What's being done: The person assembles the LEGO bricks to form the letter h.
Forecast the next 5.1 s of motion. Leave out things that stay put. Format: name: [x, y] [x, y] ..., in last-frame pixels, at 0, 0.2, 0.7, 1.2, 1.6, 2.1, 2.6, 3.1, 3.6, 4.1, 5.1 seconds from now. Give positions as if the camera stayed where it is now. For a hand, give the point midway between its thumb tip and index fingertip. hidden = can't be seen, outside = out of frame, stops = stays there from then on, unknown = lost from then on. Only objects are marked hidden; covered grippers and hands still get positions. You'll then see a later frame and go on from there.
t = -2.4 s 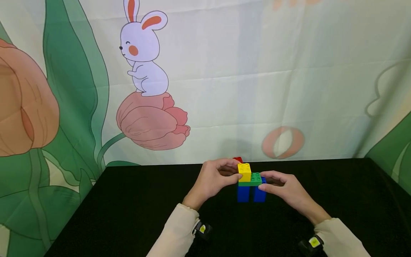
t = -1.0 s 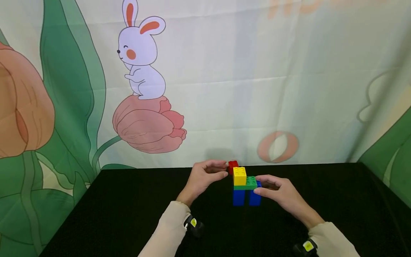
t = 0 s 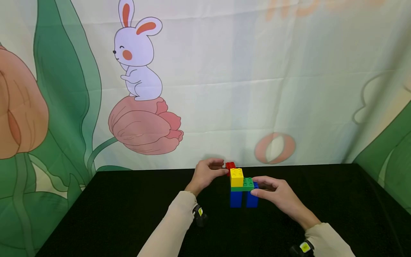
red LEGO brick: [230, 167] [230, 167] [230, 167] [230, 167] [229, 168] [228, 165] [225, 163] [225, 159] [230, 158] [235, 163] [237, 166]
left hand: [224, 163] [226, 163] [226, 165] [226, 165] [225, 164] [224, 161] [221, 158] [219, 155] [223, 154] [229, 158] [231, 160]

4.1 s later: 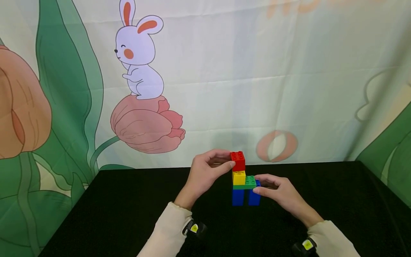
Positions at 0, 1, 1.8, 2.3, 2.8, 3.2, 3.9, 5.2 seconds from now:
left hand: [231, 156] [233, 159] [233, 160] [233, 160] [233, 160] [233, 160] [234, 161] [232, 176]

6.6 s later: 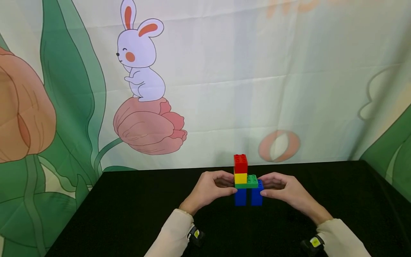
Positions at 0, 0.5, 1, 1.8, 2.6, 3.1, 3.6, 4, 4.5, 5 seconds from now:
red LEGO brick: [240, 164] [238, 154] [232, 150] [229, 152] [228, 155] [227, 157] [226, 161] stops
blue, green and yellow LEGO assembly: [247, 187] [246, 183] [242, 180] [239, 179] [237, 181] [237, 182] [236, 184] stops
left hand: [234, 180] [232, 175] [228, 171] [225, 173] [224, 175] [224, 176] stops
right hand: [256, 180] [255, 176] [251, 173] [249, 173] [247, 176] [246, 177] stops

